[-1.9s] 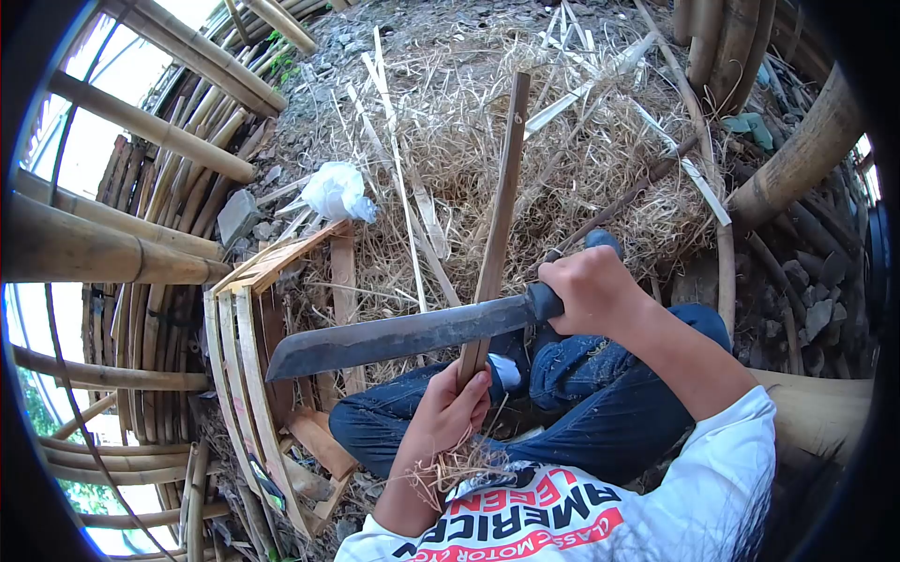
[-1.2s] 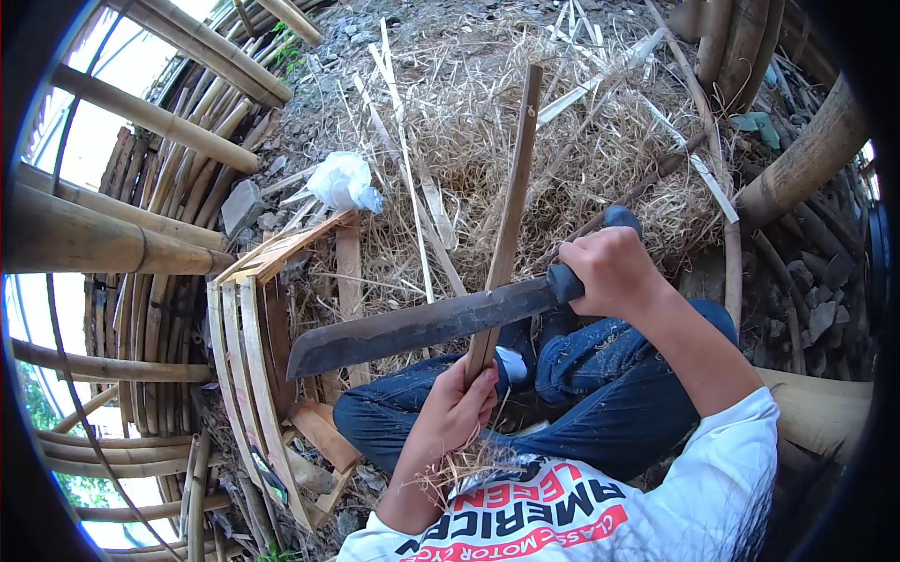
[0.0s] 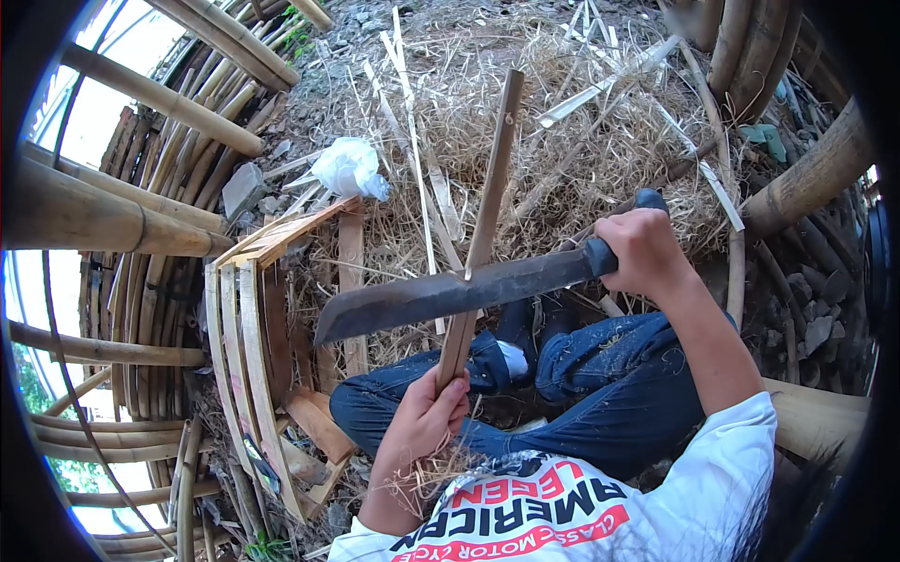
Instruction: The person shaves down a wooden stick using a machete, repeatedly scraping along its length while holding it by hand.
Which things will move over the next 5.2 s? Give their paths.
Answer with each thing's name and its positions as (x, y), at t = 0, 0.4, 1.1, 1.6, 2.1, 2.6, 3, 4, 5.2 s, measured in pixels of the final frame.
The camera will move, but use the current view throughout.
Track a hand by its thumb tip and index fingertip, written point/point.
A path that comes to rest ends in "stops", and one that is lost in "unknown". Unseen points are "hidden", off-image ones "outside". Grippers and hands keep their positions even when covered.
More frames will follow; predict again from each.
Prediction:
machete with dark handle: (485, 285) (466, 325) (475, 276) (479, 300) (460, 277) (490, 213) (489, 237) (565, 160) (496, 209)
long wooden stick: (482, 232) (528, 237) (501, 255) (512, 242) (498, 252) (513, 261) (533, 272) (553, 286) (511, 268)
left hand: (466, 380)/(470, 385) (505, 376)/(509, 381) (487, 379)/(490, 387) (498, 365)/(497, 371) (489, 376)/(489, 382) (501, 385)/(501, 387) (510, 400)/(510, 401) (509, 421)/(508, 424) (488, 424)/(489, 425)
right hand: (602, 268)/(608, 246) (573, 299)/(577, 278) (582, 289)/(587, 270) (583, 286)/(589, 272) (575, 287)/(575, 268) (594, 257)/(599, 242) (598, 267)/(598, 252) (644, 210)/(649, 201) (607, 250)/(610, 241)

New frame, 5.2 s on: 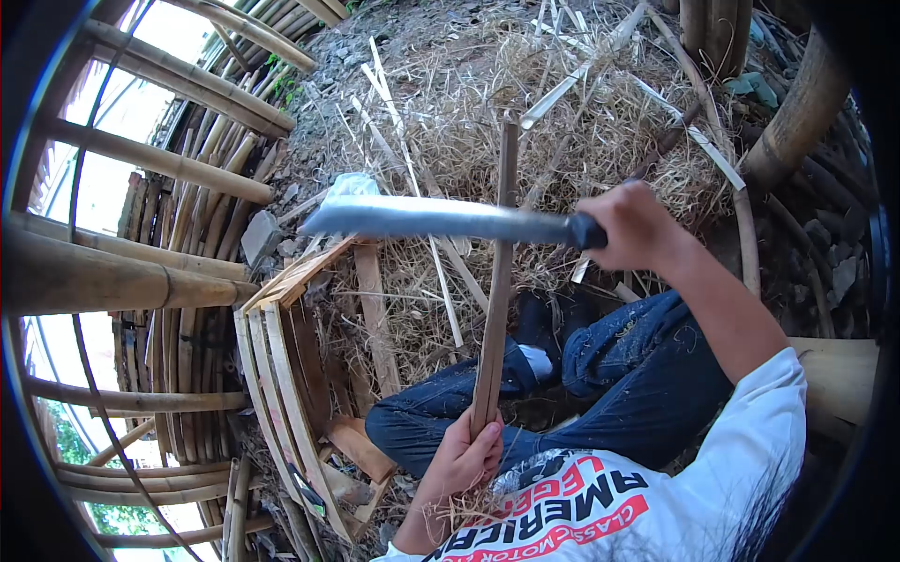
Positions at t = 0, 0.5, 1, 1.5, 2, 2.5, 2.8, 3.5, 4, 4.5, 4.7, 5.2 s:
machete with dark handle: (475, 221) (477, 227) (483, 204) (550, 98) (475, 151) (487, 210) (506, 118) (502, 136) (527, 139) (571, 83) (589, 68) (538, 109)
long wooden stick: (501, 274) (504, 263) (498, 268) (459, 254) (499, 235) (513, 246) (521, 255) (507, 266) (572, 260) (503, 232) (514, 211) (508, 247)
left hand: (498, 425)/(500, 426) (497, 414)/(497, 413) (496, 420)/(497, 419) (469, 403)/(476, 411) (506, 387)/(505, 397) (511, 385)/(509, 401) (509, 404)/(507, 419) (498, 409)/(493, 426) (518, 421)/(514, 430) (494, 372)/(491, 393) (507, 352)/(505, 376) (500, 360)/(489, 370)
right hand: (592, 239)/(592, 230) (602, 217)/(597, 206) (606, 200)/(603, 192) (636, 169)/(639, 164) (602, 203)/(603, 190) (603, 210)/(602, 198) (620, 169)/(623, 161) (609, 188)/(609, 178) (610, 199)/(616, 196) (603, 141)/(614, 173) (646, 117)/(625, 167) (596, 226)/(602, 234)

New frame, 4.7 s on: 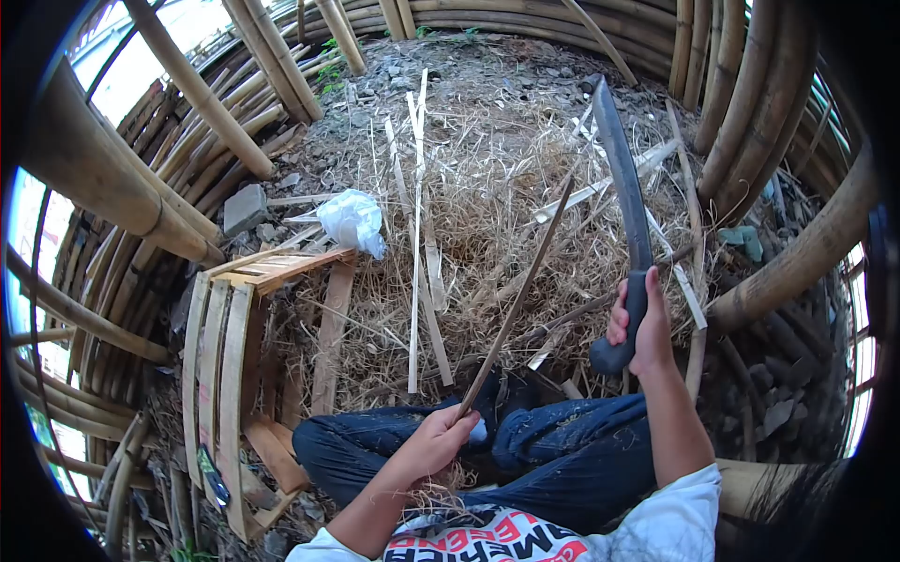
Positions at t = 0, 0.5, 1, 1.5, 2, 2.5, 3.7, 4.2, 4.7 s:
machete with dark handle: (633, 211) (586, 231) (525, 248) (435, 363) (434, 374) (437, 357) (433, 366) (453, 292) (457, 285)
long wooden stick: (522, 298) (510, 327) (486, 331) (478, 335) (494, 341) (497, 343) (511, 343) (508, 349) (509, 350)
left hand: (478, 413)/(469, 433) (472, 418)/(458, 424) (456, 470)/(434, 457) (440, 488)/(432, 463) (455, 495)/(444, 464) (449, 500)/(442, 470) (457, 504)/(444, 474) (454, 507)/(447, 477) (463, 510)/(451, 481)
right hand: (658, 264)/(625, 295) (594, 336)/(594, 342) (554, 352)/(551, 347) (533, 389)/(531, 371) (543, 382)/(538, 361) (548, 366)/(549, 348) (551, 366)/(551, 354) (561, 348)/(567, 334) (571, 336)/(571, 328)

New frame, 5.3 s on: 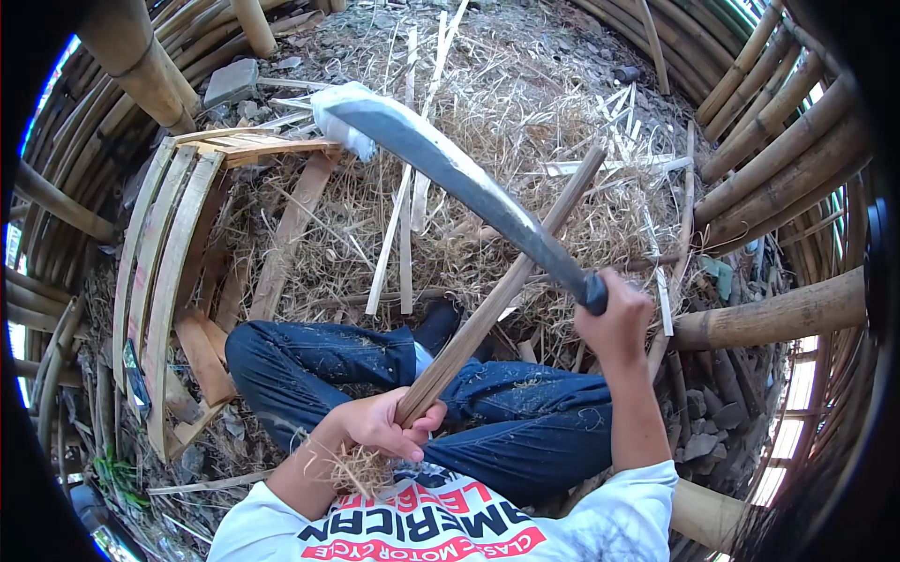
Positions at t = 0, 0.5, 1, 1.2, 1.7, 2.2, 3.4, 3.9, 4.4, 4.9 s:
machete with dark handle: (485, 200) (477, 226) (465, 256) (483, 205) (549, 165) (486, 218) (498, 208) (512, 249) (591, 160) (443, 263)
long wooden stick: (503, 292) (510, 290) (525, 302) (515, 296) (516, 292) (525, 291) (520, 294) (522, 300) (509, 298) (484, 294)
left hand: (422, 461)/(412, 427) (418, 465)/(411, 431) (416, 476)/(414, 441) (414, 473)/(408, 437) (416, 470)/(407, 434) (408, 476)/(406, 438) (402, 473)/(402, 440) (410, 476)/(406, 442) (415, 457)/(408, 425) (409, 448)/(405, 416)
right hand: (587, 300)/(594, 288) (596, 290)/(602, 285) (597, 302)/(602, 291) (603, 299)/(611, 284) (621, 277)/(627, 269) (613, 282)/(621, 276) (599, 294)/(610, 284) (627, 281)/(634, 273) (635, 257)/(641, 257) (553, 318)/(558, 300)

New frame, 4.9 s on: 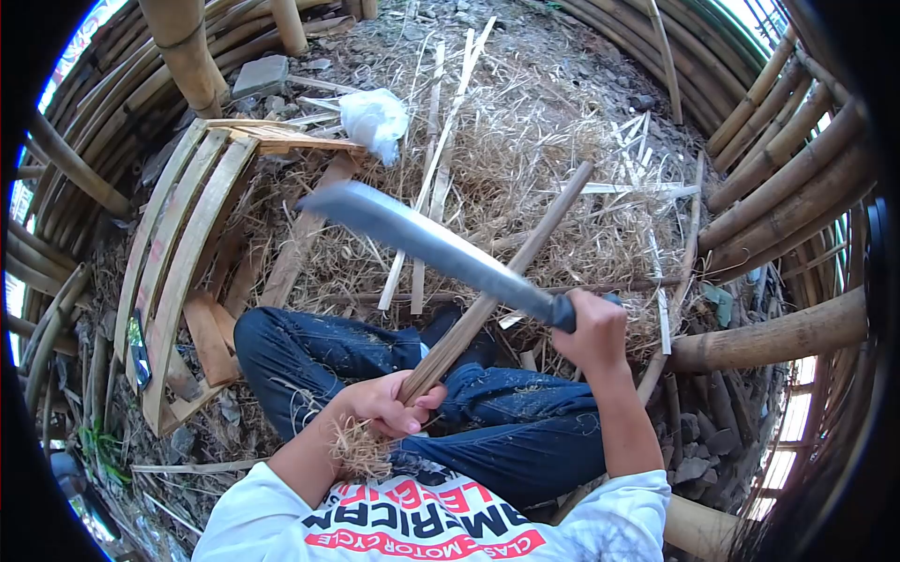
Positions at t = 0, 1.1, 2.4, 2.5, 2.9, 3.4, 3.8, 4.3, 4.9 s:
machete with dark handle: (461, 261) (414, 332) (401, 354) (401, 345) (424, 338) (430, 340) (406, 333) (409, 316) (414, 313)
long wooden stick: (499, 288) (495, 268) (508, 284) (500, 278) (506, 268) (499, 267) (501, 266) (502, 256) (504, 263)
left hand: (418, 429)/(414, 400) (446, 411)/(435, 374) (447, 417)/(443, 391) (443, 413)/(438, 387) (447, 412)/(437, 380) (439, 411)/(427, 379) (447, 405)/(434, 375) (460, 389)/(449, 364) (456, 393)/(444, 371)
right hand: (559, 320)/(564, 302) (508, 358)/(517, 342) (500, 363)/(505, 347) (502, 362)/(511, 346) (526, 344)/(533, 330) (532, 342)/(540, 328) (510, 350)/(517, 335) (507, 347)/(515, 332) (514, 340)/(523, 328)

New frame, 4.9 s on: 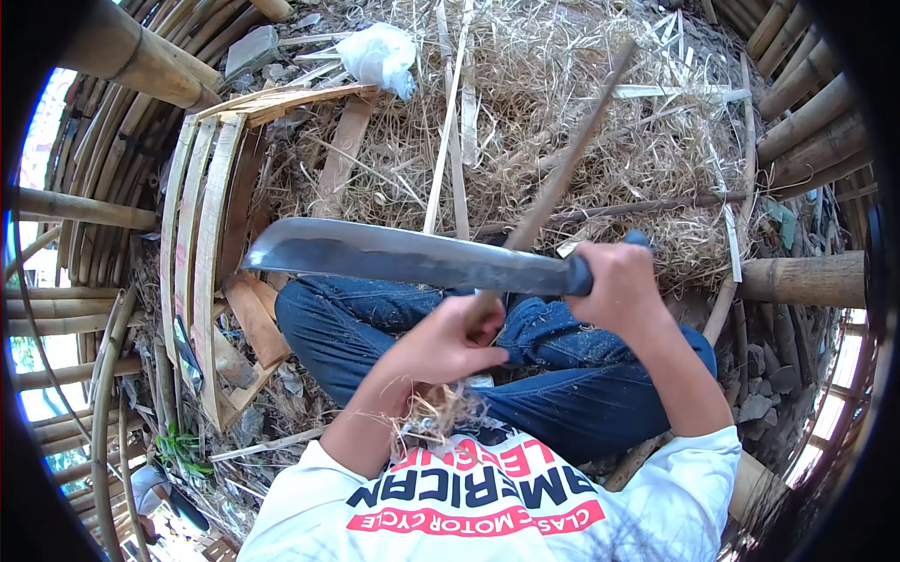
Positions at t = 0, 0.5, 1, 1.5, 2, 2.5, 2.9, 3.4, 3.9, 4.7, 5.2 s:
machete with dark handle: (450, 263) (455, 253) (457, 250) (467, 258) (458, 260) (445, 271) (488, 179) (471, 207) (463, 225) (522, 147) (579, 106)
long wooden stick: (550, 190) (549, 184) (556, 185) (557, 189) (509, 175) (573, 188) (558, 192) (563, 183) (560, 199) (567, 212) (556, 233)
left hand: (507, 356)/(491, 330) (509, 348)/(495, 322) (516, 349)/(499, 320) (499, 351)/(481, 328) (471, 351)/(445, 328) (525, 344)/(503, 322) (512, 349)/(490, 328) (516, 349)/(496, 325) (512, 363)/(492, 337) (494, 415)/(473, 371) (481, 431)/(461, 392)
right hand: (573, 282)/(582, 266) (573, 277)/(584, 262) (572, 275)/(584, 259) (582, 270)/(592, 259) (575, 279)/(584, 267) (558, 302)/(568, 284) (584, 265)/(595, 258) (587, 265)/(593, 253) (584, 274)/(593, 260) (629, 241)/(634, 235) (658, 220)/(660, 213)

